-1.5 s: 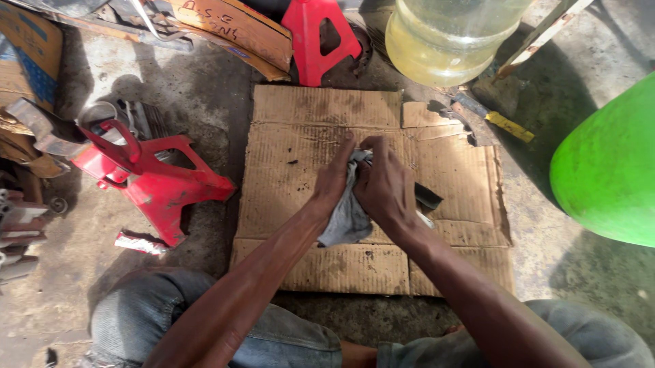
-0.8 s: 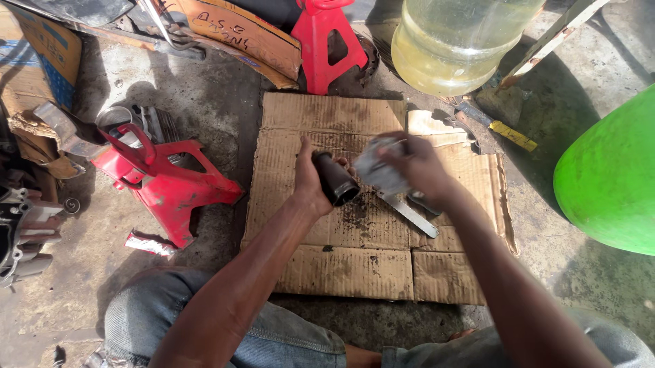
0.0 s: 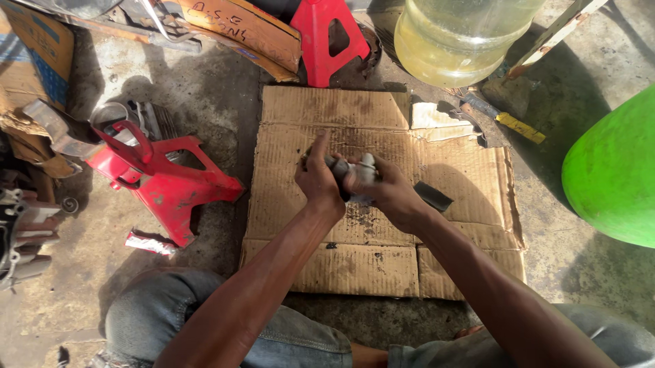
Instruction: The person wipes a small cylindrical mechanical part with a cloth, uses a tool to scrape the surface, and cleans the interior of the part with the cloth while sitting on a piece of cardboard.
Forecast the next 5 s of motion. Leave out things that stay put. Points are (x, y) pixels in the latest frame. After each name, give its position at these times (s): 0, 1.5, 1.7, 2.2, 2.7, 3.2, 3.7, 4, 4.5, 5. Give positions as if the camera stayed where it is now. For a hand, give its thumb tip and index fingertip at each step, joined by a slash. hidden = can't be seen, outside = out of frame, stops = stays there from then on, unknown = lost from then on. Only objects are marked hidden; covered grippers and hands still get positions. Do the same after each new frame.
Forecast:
dark cylindrical metal part: (341, 173) (350, 176) (342, 167) (335, 170) (341, 168) (364, 197) (360, 184) (352, 182) (356, 193) (337, 181)
grey cloth rag: (361, 175) (388, 163) (377, 165) (359, 171) (390, 157) (380, 174) (394, 169) (362, 199) (406, 155) (361, 187)
left hand: (321, 134)/(322, 151) (331, 141)/(336, 155) (322, 133)/(326, 148) (315, 140)/(323, 158) (327, 122)/(344, 140) (348, 142)/(384, 175) (346, 127)/(379, 161) (342, 136)/(371, 173) (348, 148)/(379, 157) (313, 127)/(371, 152)
right hand: (350, 186)/(351, 165) (376, 158)/(375, 158) (399, 142)/(371, 150) (356, 179)/(346, 155) (408, 129)/(381, 138) (373, 168)/(378, 152) (391, 139)/(394, 146) (350, 177)/(361, 178) (419, 118)/(426, 114) (348, 189)/(358, 160)

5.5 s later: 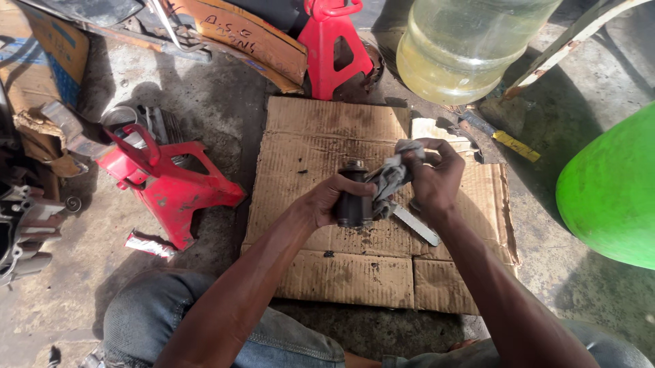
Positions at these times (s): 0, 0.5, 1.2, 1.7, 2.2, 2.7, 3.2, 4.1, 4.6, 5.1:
dark cylindrical metal part: (353, 197) (332, 181) (341, 188) (349, 194) (354, 200) (350, 198) (344, 205) (348, 213) (350, 217) (351, 221)
grey cloth rag: (393, 175) (423, 167) (359, 196) (415, 151) (414, 170) (359, 196) (353, 204) (365, 222) (361, 206) (394, 239)
left hand: (373, 187)/(385, 182) (353, 202)/(337, 183) (354, 214)/(356, 145) (327, 217)/(347, 177) (334, 221)/(358, 160) (344, 222)/(362, 154) (335, 235)/(339, 211) (352, 209)/(345, 202) (355, 230)/(357, 227) (359, 209)/(360, 199)
right hand: (404, 155)/(409, 143) (463, 143)/(445, 130) (375, 205)/(368, 187) (449, 129)/(443, 117) (413, 148)/(401, 129) (362, 202)/(367, 182) (357, 219)/(364, 194) (366, 228)/(366, 218) (360, 194)/(362, 185) (378, 246)/(375, 237)

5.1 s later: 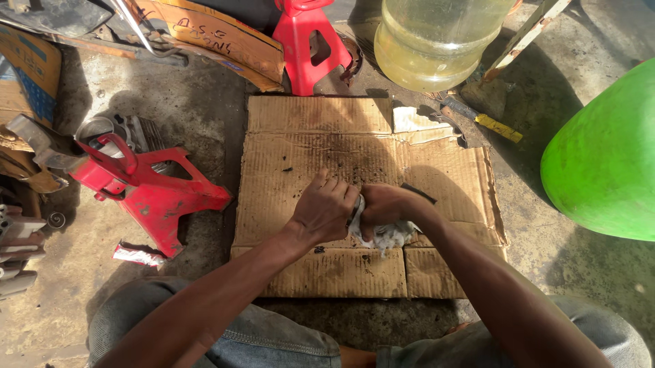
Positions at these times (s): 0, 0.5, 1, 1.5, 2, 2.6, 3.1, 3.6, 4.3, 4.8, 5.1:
dark cylindrical metal part: (335, 214) (336, 218) (353, 199) (349, 203) (344, 208) (352, 203) (331, 194) (330, 184) (325, 176) (329, 199) (334, 195)
grey cloth rag: (382, 230) (345, 207) (384, 222) (347, 200) (347, 197) (376, 228) (356, 187) (396, 172) (347, 187) (347, 190) (354, 186)
left hand: (344, 202)/(344, 192) (335, 231)/(340, 229) (348, 201)/(341, 193) (338, 210)/(328, 205) (347, 228)/(351, 217) (349, 196)/(355, 181) (332, 193)/(332, 171) (318, 188)/(322, 165) (336, 196)/(346, 153) (327, 168)/(322, 156) (330, 168)/(327, 161)
right hand: (366, 238)/(363, 229) (342, 198)/(344, 189) (367, 203)/(373, 206) (355, 217)/(360, 208) (356, 192)/(341, 177) (359, 228)/(353, 223) (341, 176)/(352, 179) (400, 163)/(390, 156) (347, 188)/(351, 155) (344, 200)/(353, 163) (353, 192)/(356, 163)

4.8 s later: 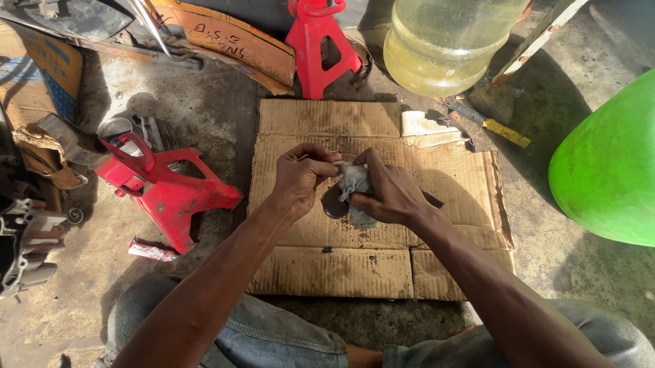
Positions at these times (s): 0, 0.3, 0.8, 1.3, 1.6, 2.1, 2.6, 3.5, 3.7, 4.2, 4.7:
dark cylindrical metal part: (339, 197) (343, 194) (335, 202) (345, 189) (342, 190) (349, 189) (353, 179) (355, 188) stops
grey cloth rag: (356, 189) (362, 185) (354, 199) (365, 173) (351, 175) (347, 169) (363, 177) (375, 184) (378, 191) (369, 180) (375, 204)
left hand: (336, 168)/(332, 156) (340, 168)/(337, 161) (338, 230)/(342, 216) (356, 204)/(356, 198) (358, 204)/(357, 202) (366, 205)/(349, 201) (370, 202)/(350, 187) (364, 204)/(367, 182) (353, 210)/(378, 200) (381, 212)/(375, 195) (358, 226)/(384, 211)
right hand: (353, 199)/(362, 163) (362, 191)/(365, 163) (359, 188)/(351, 170) (372, 168)/(363, 155) (363, 186)/(343, 161) (353, 174)/(349, 168) (355, 159)/(382, 134) (369, 161)/(362, 131) (367, 165)/(357, 141) (358, 175)/(361, 132) (365, 170)/(339, 149)

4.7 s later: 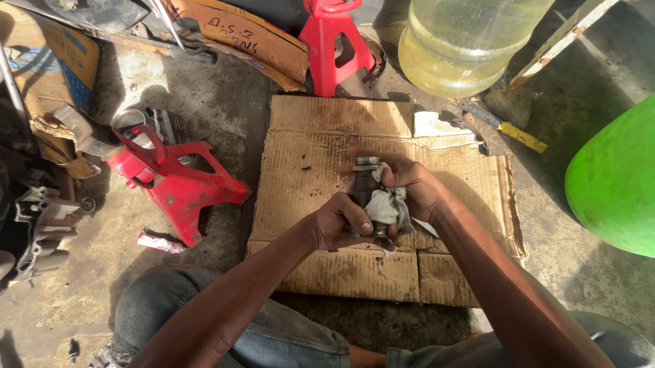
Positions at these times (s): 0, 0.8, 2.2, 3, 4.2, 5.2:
dark cylindrical metal part: (364, 192) (363, 181) (348, 189) (346, 193) (325, 159) (332, 162)
grey cloth rag: (387, 206) (378, 200) (354, 223) stops
flat metal scraper blade: (427, 228) (427, 228) (427, 228) hidden (380, 169) (383, 163)
left hand: (368, 227)/(395, 213) (383, 228)/(393, 206) (345, 205)/(338, 184) (347, 215)/(340, 182) (344, 162)/(337, 143) (351, 170)/(343, 145)
right hand: (377, 170)/(351, 148) (381, 172)/(372, 139) (354, 207)/(351, 166) (357, 201)/(361, 187) (383, 179)/(391, 192) (386, 153)/(388, 152)

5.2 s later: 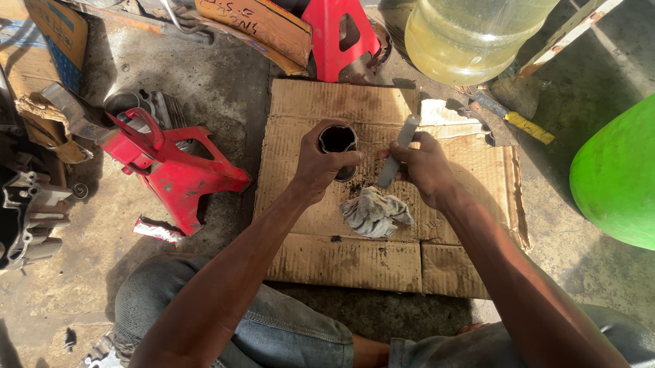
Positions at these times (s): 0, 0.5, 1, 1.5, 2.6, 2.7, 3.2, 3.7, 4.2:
dark cylindrical metal part: (340, 149) (347, 153) (343, 153) (337, 147) (344, 155) (345, 157) (344, 160) (354, 159) (346, 162)
flat metal scraper blade: (398, 151) (409, 149) (400, 168) (408, 168) (401, 174) (399, 172) (399, 171) (404, 165) (391, 175)
left hand: (360, 158)/(351, 132) (368, 157)/(356, 135) (362, 153)/(349, 134) (361, 152)/(343, 125) (371, 153)/(337, 137) (367, 157)/(345, 142) (360, 165)/(344, 145) (366, 174)/(359, 143) (369, 161)/(335, 149)
right hand: (395, 141)/(397, 140) (378, 151)/(389, 147) (371, 163)/(383, 170) (377, 166)/(388, 169) (368, 168)/(378, 172) (367, 169)/(378, 172) (369, 171)/(377, 174) (378, 168)/(385, 168) (367, 178)/(374, 179)

